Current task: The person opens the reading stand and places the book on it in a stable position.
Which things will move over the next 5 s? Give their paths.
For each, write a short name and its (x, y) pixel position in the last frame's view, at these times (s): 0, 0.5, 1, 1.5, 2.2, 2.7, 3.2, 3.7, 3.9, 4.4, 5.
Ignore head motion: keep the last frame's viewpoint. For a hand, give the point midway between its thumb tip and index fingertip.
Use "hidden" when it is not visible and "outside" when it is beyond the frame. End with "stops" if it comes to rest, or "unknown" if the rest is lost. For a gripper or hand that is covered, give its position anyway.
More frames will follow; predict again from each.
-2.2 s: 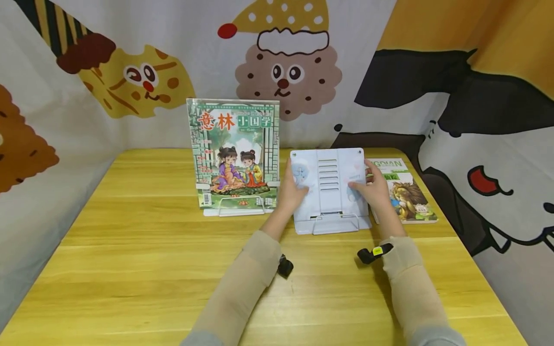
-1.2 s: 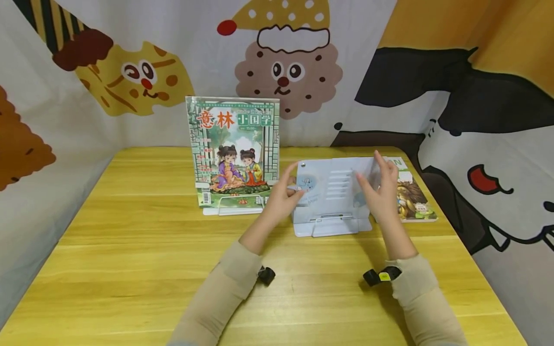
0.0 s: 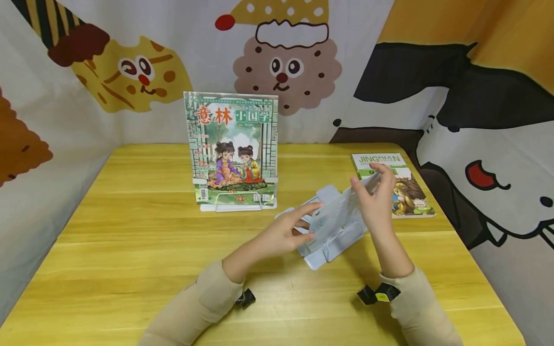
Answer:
light blue folding reading stand: (338, 221) (331, 222) (339, 214) (341, 210) (342, 208) (343, 210) (340, 209) (332, 211) (329, 212) stops
left hand: (320, 222) (326, 232) (345, 226) (320, 219) (308, 225) stops
right hand: (363, 171) (351, 168) (349, 160) (353, 153) (353, 152) (352, 152) (344, 154) (324, 157) (318, 158) (308, 161) (306, 162)

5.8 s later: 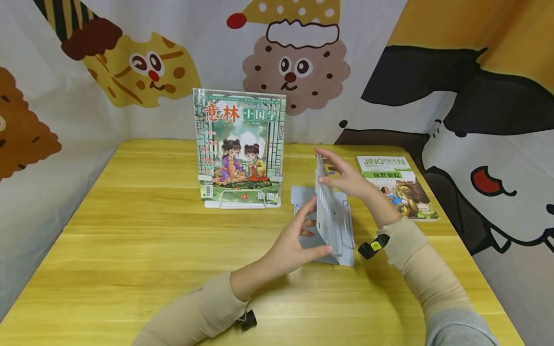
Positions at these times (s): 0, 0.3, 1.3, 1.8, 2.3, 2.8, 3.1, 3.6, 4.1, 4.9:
light blue folding reading stand: (328, 212) (329, 213) (337, 198) (336, 185) (330, 171) stops
left hand: (325, 221) (326, 218) (311, 173) (310, 154) (305, 141) (306, 146) (312, 166) (354, 193) (377, 209) (383, 210)
right hand: (318, 164) (321, 163) (364, 164) (367, 158) (362, 148) (364, 150) (380, 162) (415, 188) (426, 197) (426, 201)

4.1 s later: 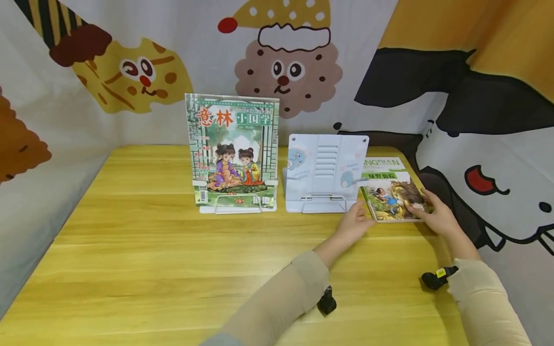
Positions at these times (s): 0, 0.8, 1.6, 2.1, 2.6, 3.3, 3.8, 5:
green and white JINGDIAN storybook: (392, 188) (394, 192) (401, 207) (400, 212) (405, 217) (430, 208) (434, 182) (349, 124)
left hand: (373, 210) (379, 211) (378, 215) (378, 218) (381, 222) (397, 222) (384, 189) (310, 125)
right hand: (421, 197) (421, 201) (425, 220) (429, 222) (434, 225) (469, 223) (474, 201) (383, 128)

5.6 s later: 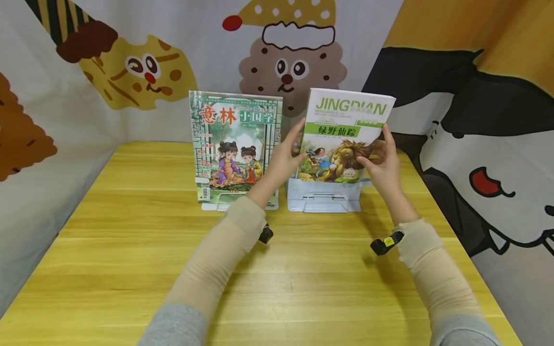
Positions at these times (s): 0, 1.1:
green and white JINGDIAN storybook: (344, 137) (333, 160)
left hand: (307, 137) (306, 151)
right hand: (374, 141) (363, 160)

